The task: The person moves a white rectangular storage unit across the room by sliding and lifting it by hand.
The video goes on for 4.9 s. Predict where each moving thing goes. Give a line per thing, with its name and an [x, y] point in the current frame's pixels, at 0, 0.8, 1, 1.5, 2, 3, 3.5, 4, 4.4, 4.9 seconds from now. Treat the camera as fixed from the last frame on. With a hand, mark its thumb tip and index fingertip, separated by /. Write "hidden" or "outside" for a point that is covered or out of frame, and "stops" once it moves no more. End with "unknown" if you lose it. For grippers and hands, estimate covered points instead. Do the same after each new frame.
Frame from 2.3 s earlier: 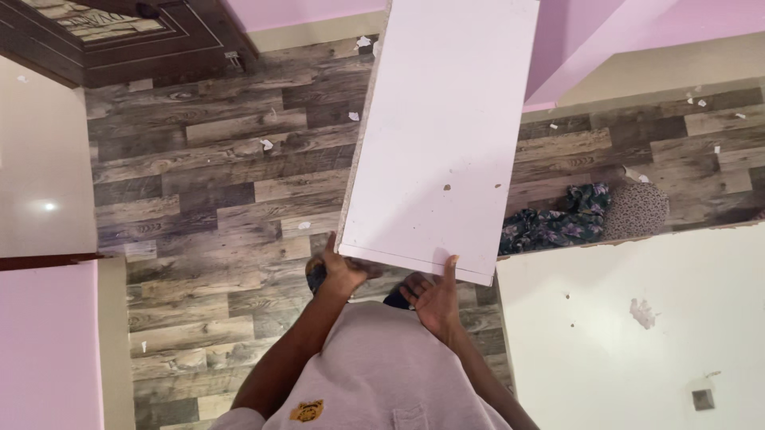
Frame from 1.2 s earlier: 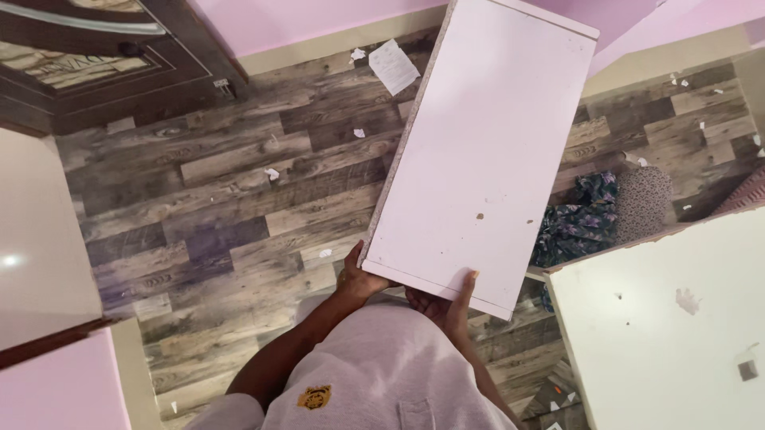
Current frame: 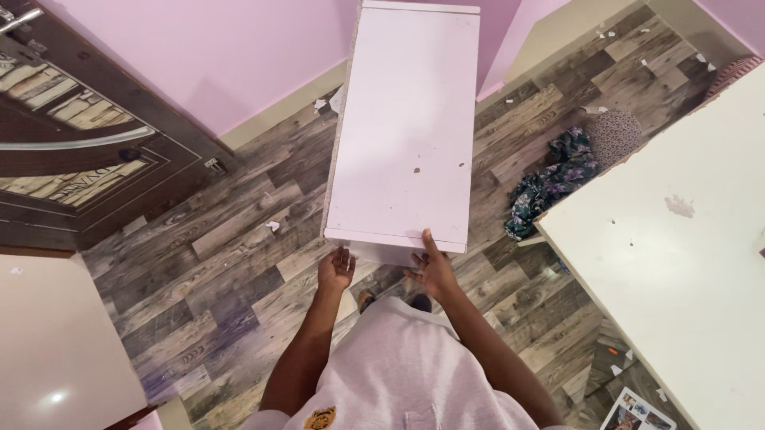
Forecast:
white rectangular storage unit: [408, 127] [408, 126] [409, 127] [409, 126] [404, 126] [390, 114] [383, 117] [372, 104] [376, 116] [371, 113]
left hand: [329, 241]/[341, 241] [322, 240]/[363, 245] [306, 234]/[359, 244] [331, 217]/[361, 235] [333, 216]/[358, 229] [303, 189]/[329, 209] [284, 185]/[314, 194] [299, 170]/[285, 166] [319, 158]/[300, 151] [319, 164]/[300, 154]
right hand: [427, 233]/[426, 239] [427, 236]/[428, 243] [431, 238]/[432, 244] [407, 237]/[406, 239] [379, 230]/[379, 224] [344, 208]/[342, 207] [324, 201]/[317, 216] [342, 204]/[347, 193] [379, 212]/[418, 204] [390, 199]/[412, 216]

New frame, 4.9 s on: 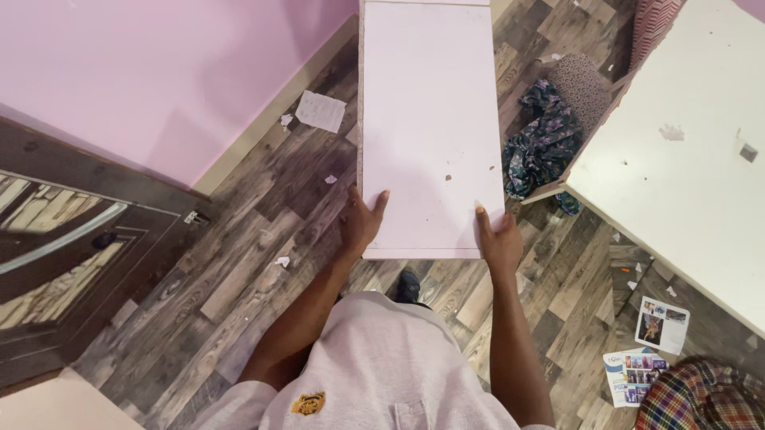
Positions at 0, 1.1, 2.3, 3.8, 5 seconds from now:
white rectangular storage unit: [429, 129] [428, 126] [371, 134] [311, 154] [364, 123]
left hand: [388, 196]/[357, 189] [387, 196]/[358, 188] [314, 199]/[306, 186] [287, 241]/[265, 231] [345, 213]/[318, 206]
right hand: [478, 210]/[496, 218] [473, 205]/[504, 215] [404, 205]/[443, 206] [376, 203]/[407, 187] [434, 176]/[453, 166]

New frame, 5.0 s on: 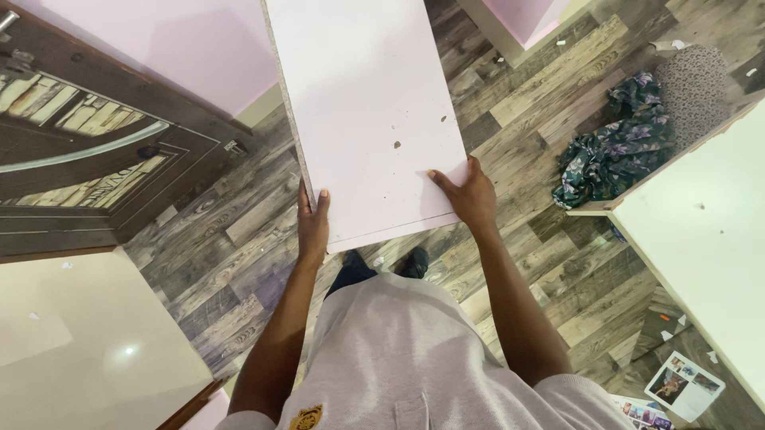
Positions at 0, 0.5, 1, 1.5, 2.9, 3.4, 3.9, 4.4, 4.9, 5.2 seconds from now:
white rectangular storage unit: [368, 98] [361, 80] [394, 40] [435, 23] [446, 15] [456, 2] outside outside outside outside
left hand: [326, 192]/[306, 175] [340, 204]/[325, 193] [403, 157]/[384, 158] [487, 123]/[465, 142] [491, 117]/[447, 139] [542, 2]/[498, 6] outside/[495, 11] outside/[531, 9] outside/[532, 15] outside/[534, 14]
right hand: [432, 175]/[461, 166] [477, 178]/[474, 175] [540, 69]/[533, 79] [593, 2]/[587, 14] [567, 15]/[556, 26] outside/[533, 8] outside/[528, 19] outside/[533, 13] outside/[528, 18] outside/[528, 12]

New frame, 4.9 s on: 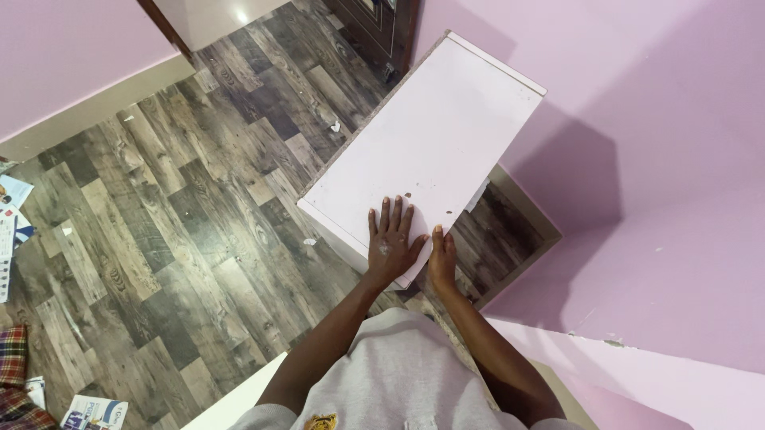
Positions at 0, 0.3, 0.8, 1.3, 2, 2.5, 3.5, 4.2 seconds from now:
white rectangular storage unit: [424, 155] [423, 150] [423, 145] [428, 149] [428, 150] [432, 148] [508, 207] [500, 216]
left hand: [425, 235]/[408, 205] [425, 235]/[408, 205] [425, 235]/[409, 204] [460, 214]/[450, 207] [431, 220]/[461, 224] [387, 264]/[400, 260] [395, 269]/[403, 282] [396, 197]/[352, 173]
right hand: [438, 228]/[431, 233] [439, 225]/[431, 228] [437, 229]/[431, 227] [490, 147]/[480, 150] [511, 101]/[496, 106] [505, 108]/[498, 107] [611, 236]/[596, 225] [523, 263]/[510, 258]

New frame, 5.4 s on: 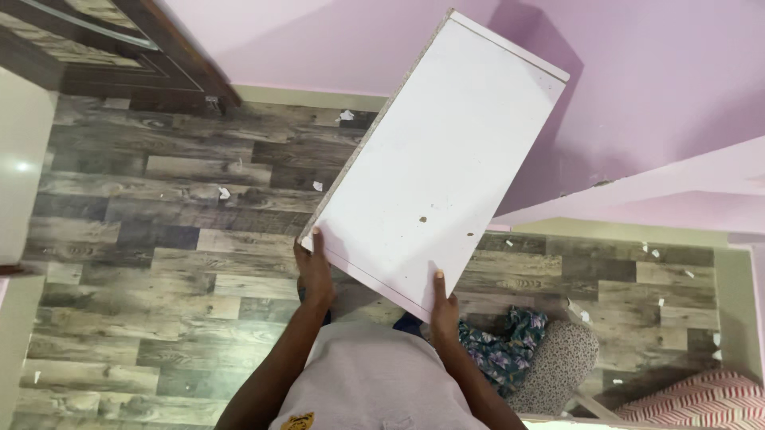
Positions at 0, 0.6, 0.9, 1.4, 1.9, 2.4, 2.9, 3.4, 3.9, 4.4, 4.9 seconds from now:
white rectangular storage unit: [439, 164] [443, 163] [438, 164] [435, 171] [438, 169] [425, 141] [391, 106] [381, 100] [376, 108] stops
left hand: [326, 230]/[301, 230] [322, 223]/[328, 217] [323, 220]/[330, 213] [328, 229]/[337, 236] [344, 233]/[348, 228] [317, 189]/[317, 184] [272, 130]/[275, 130] [273, 112]/[268, 116] [274, 116]/[280, 122] [275, 119]/[288, 125] [276, 120]/[279, 128]
right hand: [440, 274]/[440, 284] [450, 279]/[449, 280] [460, 278]/[451, 290] [382, 301]/[388, 297] [397, 269]/[378, 250] [360, 235]/[343, 221] [296, 178]/[288, 172] [283, 155]/[275, 159] [288, 161]/[276, 174] [285, 161]/[277, 174] [281, 164]/[278, 176]

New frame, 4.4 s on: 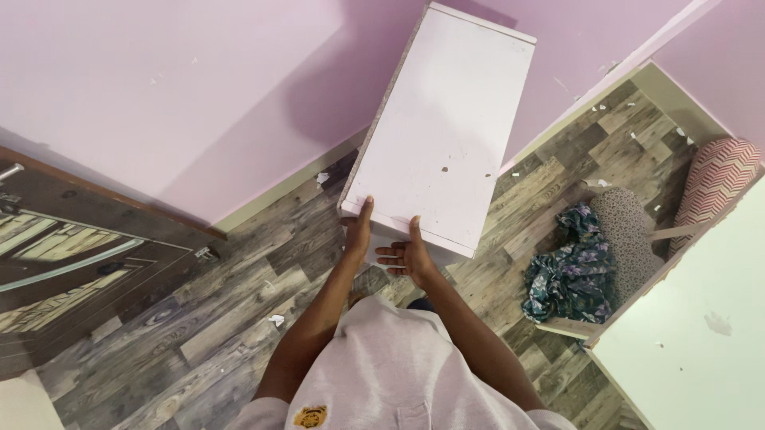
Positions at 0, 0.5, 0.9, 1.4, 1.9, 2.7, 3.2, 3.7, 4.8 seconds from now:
white rectangular storage unit: [441, 131] [440, 131] [448, 125] [446, 126] [437, 133] [444, 129] [449, 120] stops
left hand: [368, 200]/[357, 204] [366, 201]/[350, 213] [358, 203]/[349, 210] [344, 204]/[347, 207] [344, 210]/[344, 210] [388, 191]/[374, 159] [387, 187]/[377, 161] stops
right hand: [418, 220]/[391, 244] [414, 226]/[392, 245] [430, 240]/[432, 222] [440, 247]/[439, 235] [439, 245]/[437, 237] [451, 228]/[451, 217] [458, 229]/[456, 223] [450, 231]/[452, 225] [450, 232]/[450, 226]

